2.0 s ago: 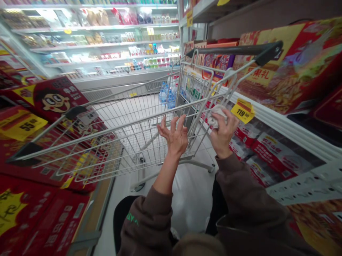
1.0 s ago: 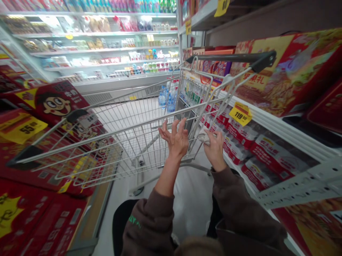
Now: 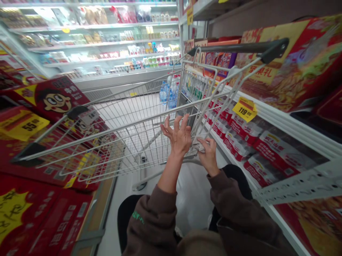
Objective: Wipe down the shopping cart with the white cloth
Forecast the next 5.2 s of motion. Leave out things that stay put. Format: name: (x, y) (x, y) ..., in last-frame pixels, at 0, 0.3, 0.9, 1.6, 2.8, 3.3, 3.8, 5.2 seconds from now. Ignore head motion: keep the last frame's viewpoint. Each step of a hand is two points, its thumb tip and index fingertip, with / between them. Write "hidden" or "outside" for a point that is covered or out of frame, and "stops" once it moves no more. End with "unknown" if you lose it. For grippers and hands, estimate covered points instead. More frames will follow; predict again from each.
white cloth: (199, 146) (197, 145) (194, 144) (191, 141) (185, 139) (179, 147) (178, 149) (179, 150)
left hand: (188, 125)/(187, 114) (189, 126)/(187, 113) (187, 129)/(186, 115) (157, 146)/(159, 130) (146, 150)/(143, 139) (147, 152)/(148, 138) (149, 154)/(151, 141) (140, 166)/(142, 154)
right hand: (201, 146)/(197, 136) (200, 147)/(196, 135) (199, 149)/(194, 137) (196, 144)/(196, 133) (187, 144)/(186, 133) (182, 149)/(178, 139) (183, 150)/(178, 140) (176, 154)/(175, 145)

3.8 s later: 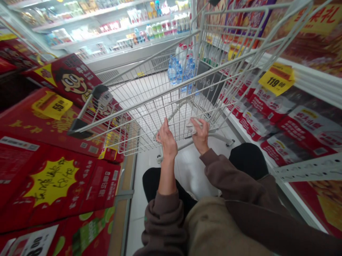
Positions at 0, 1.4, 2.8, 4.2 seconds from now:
white cloth: (193, 127) (195, 128) (188, 134) (161, 145)
metal wire shopping cart: (166, 101) (165, 105) (164, 105) (160, 111)
left hand: (167, 130)/(166, 118) (159, 141)/(158, 131) (155, 143)/(158, 131) (127, 159)/(133, 145)
right hand: (198, 129)/(194, 117) (192, 132)/(190, 122) (189, 139)/(181, 127) (164, 149)/(153, 140)

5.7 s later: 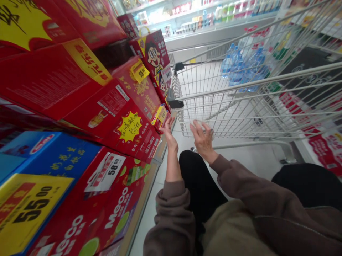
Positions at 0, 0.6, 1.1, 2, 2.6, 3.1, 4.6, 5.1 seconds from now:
white cloth: (199, 128) (184, 132) (188, 136) (194, 127) (196, 134) (194, 125) (211, 109) (212, 116)
metal wire shopping cart: (227, 96) (225, 99) (226, 99) (227, 95) (229, 95) (229, 91) (235, 77) (235, 79)
left hand: (159, 128)/(172, 116) (160, 126)/(178, 118) (164, 126)/(181, 118) (172, 129)/(181, 117) (174, 129)/(183, 118) (179, 120)/(184, 111) (199, 107)/(202, 102) (198, 101)/(205, 103)
right hand: (192, 131)/(185, 125) (183, 139)/(176, 132) (183, 138)/(179, 133) (192, 136)/(184, 132) (192, 136)/(188, 135) (193, 131)/(187, 129) (207, 117)/(200, 114) (208, 119)/(203, 118)

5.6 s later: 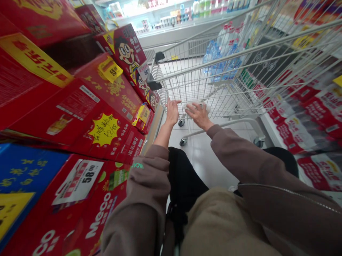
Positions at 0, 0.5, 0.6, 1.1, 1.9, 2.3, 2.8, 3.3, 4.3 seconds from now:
white cloth: (192, 107) (203, 107) (202, 115) (204, 110) (218, 103) (219, 102) (217, 112) (222, 115) (247, 100)
metal wire shopping cart: (206, 75) (206, 76) (207, 76) (210, 75) (213, 72) (214, 72) (216, 72) (217, 72) (224, 67)
left hand: (173, 100)/(182, 104) (192, 107)/(192, 100) (192, 105)/(193, 100) (189, 104)/(191, 102) (198, 102)/(202, 100) (196, 102)/(200, 102) (199, 101)/(200, 97) (208, 100)/(209, 102) (227, 99)/(226, 96)
right hand: (190, 115)/(186, 114) (199, 115)/(193, 113) (199, 117)/(194, 116) (202, 117)/(196, 115) (211, 112)/(205, 110) (212, 114)/(206, 112) (213, 118)/(209, 118) (220, 117)/(216, 117) (241, 109)/(235, 104)

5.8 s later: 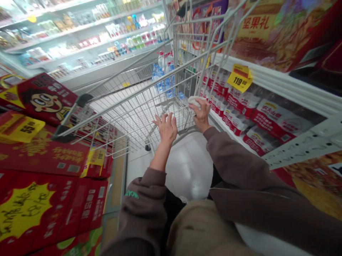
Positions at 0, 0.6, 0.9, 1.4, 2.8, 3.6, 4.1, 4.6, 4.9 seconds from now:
white cloth: (196, 102) (198, 108) (198, 119) (201, 120) (202, 123) (196, 121) (194, 126) (192, 126) (192, 119)
metal wire shopping cart: (150, 95) (148, 94) (149, 95) (149, 93) (160, 92) (156, 91) (154, 94) stops
left hand: (173, 118)/(172, 113) (173, 119)/(172, 113) (173, 119)/(172, 113) (181, 119)/(180, 110) (189, 119)/(184, 109) (168, 128)/(162, 120) (168, 138)/(164, 130) stops
right hand: (195, 114)/(188, 107) (197, 119)/(191, 111) (200, 125)/(193, 119) (202, 127)/(195, 121) (205, 128)/(197, 122) (196, 129)/(195, 118) (195, 131)/(192, 120) (193, 132)/(191, 122) (192, 128)/(188, 119)

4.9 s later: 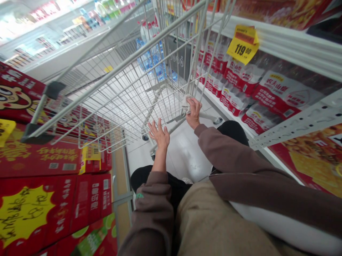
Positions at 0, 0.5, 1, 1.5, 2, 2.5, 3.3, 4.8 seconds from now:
white cloth: (188, 103) (184, 114) (186, 114) (185, 112) (172, 120) (168, 124) (168, 125) (146, 143)
metal wire shopping cart: (138, 74) (137, 76) (136, 75) (135, 79) (132, 81) (130, 82) (129, 85) (128, 94)
left hand: (165, 128)/(159, 120) (164, 127)/(159, 120) (164, 127)/(160, 120) (148, 134)/(145, 128) (149, 134)/(146, 129) (151, 136)/(147, 129) (141, 146)/(137, 136) (129, 154)/(124, 147)
right hand: (188, 114)/(184, 103) (189, 120)/(180, 113) (189, 121)/(181, 113) (183, 120)/(179, 111) (173, 127)/(168, 117) (170, 129)/(165, 121) (170, 130)/(163, 121) (152, 146)/(143, 138)

